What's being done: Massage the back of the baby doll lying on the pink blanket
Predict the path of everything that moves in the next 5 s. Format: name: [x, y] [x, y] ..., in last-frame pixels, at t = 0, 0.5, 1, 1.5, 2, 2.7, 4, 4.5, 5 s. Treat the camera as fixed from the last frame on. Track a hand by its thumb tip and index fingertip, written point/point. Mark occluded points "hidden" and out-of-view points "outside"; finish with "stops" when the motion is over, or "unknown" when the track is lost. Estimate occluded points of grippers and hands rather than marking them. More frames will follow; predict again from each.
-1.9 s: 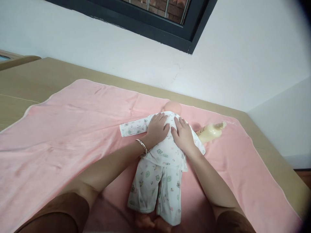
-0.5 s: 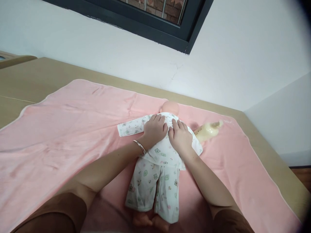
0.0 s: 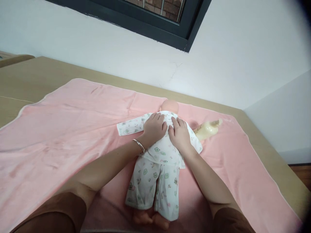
left hand: [164, 122]/[165, 118] [163, 119]/[166, 114] [162, 119]/[167, 115] [162, 118]/[167, 115] [165, 119]/[167, 114] [199, 110]/[211, 120] unknown
right hand: [171, 126]/[172, 118] [169, 128]/[169, 116] [167, 129]/[166, 121] [166, 130]/[165, 119] [166, 131]/[165, 118] [217, 121]/[212, 118] [164, 184]/[191, 139] [155, 194]/[163, 154] [158, 183]/[173, 136]

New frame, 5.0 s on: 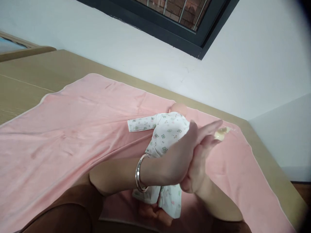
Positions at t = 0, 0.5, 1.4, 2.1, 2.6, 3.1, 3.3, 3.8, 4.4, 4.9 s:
baby doll in white patterned pajamas: [165, 150] [166, 155] stops
left hand: [198, 118]/[223, 121] [176, 104]/[179, 103] [169, 110]/[173, 114] [174, 120]/[174, 116] [179, 124]/[176, 118] [178, 126]/[174, 116] [180, 128]/[177, 117] [175, 122]/[175, 116] stops
right hand: [168, 179]/[185, 137] [171, 131]/[164, 126] [169, 130]/[169, 120] [179, 123]/[183, 118] [177, 131]/[179, 121] [176, 127]/[180, 117] [177, 129]/[180, 119] [175, 127]/[181, 116] [175, 127]/[182, 117] [178, 125]/[183, 117]

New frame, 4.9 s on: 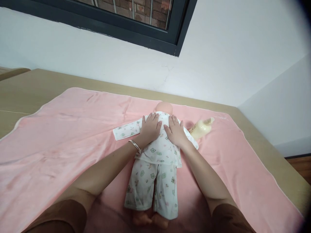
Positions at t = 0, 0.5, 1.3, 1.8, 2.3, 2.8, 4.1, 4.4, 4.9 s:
left hand: [160, 122]/[159, 115] [159, 125]/[161, 120] [160, 123]/[159, 115] [161, 125]/[161, 123] [160, 124]/[160, 120] [160, 124]/[160, 115] stops
right hand: [165, 125]/[169, 116] [166, 128]/[167, 120] [166, 125]/[170, 117] [166, 128]/[167, 120] [165, 127]/[167, 117] [166, 126]/[168, 116] [165, 125]/[169, 117] [168, 124]/[172, 114] [161, 129]/[161, 119]

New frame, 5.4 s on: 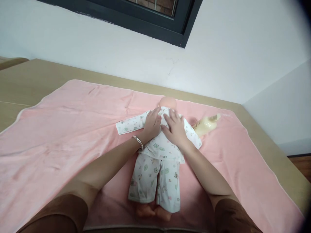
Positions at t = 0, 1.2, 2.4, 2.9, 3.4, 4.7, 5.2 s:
left hand: [160, 115]/[163, 108] [203, 114]/[220, 129] [178, 111]/[204, 126] [174, 118]/[203, 137] unknown
right hand: [164, 125]/[165, 114] [242, 120]/[240, 110] [164, 155]/[166, 120] outside/[158, 186] [162, 190]/[169, 141] [159, 132]/[156, 122] [163, 128]/[163, 118]

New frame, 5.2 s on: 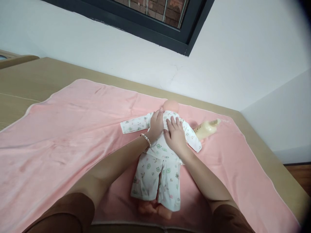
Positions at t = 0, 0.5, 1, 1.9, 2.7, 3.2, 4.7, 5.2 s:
left hand: [160, 111]/[166, 113] [162, 112]/[167, 114] [167, 121]/[164, 113] stops
right hand: [166, 129]/[166, 120] [172, 121]/[172, 114] [173, 122]/[175, 115] [173, 121]/[176, 114] [173, 122]/[173, 117] [173, 122]/[175, 115] [174, 124]/[173, 116] [174, 121]/[174, 114]

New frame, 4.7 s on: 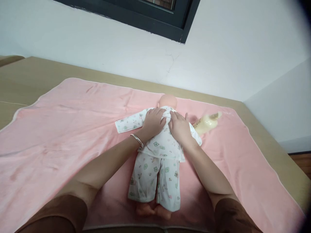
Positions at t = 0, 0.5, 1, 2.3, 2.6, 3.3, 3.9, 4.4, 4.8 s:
left hand: [164, 118]/[166, 112] [165, 118]/[166, 111] [165, 118]/[163, 113] [165, 118]/[166, 112] [164, 118]/[164, 114] [165, 118]/[165, 111] [164, 118]/[165, 113] [160, 112]/[161, 107] [161, 113]/[162, 107]
right hand: [172, 121]/[170, 112] [172, 118]/[171, 110] [172, 119]/[172, 112] [172, 118]/[171, 110] [169, 120]/[172, 114] [169, 119]/[172, 112] [169, 121]/[172, 112] [164, 122]/[165, 112] [165, 122]/[166, 112]

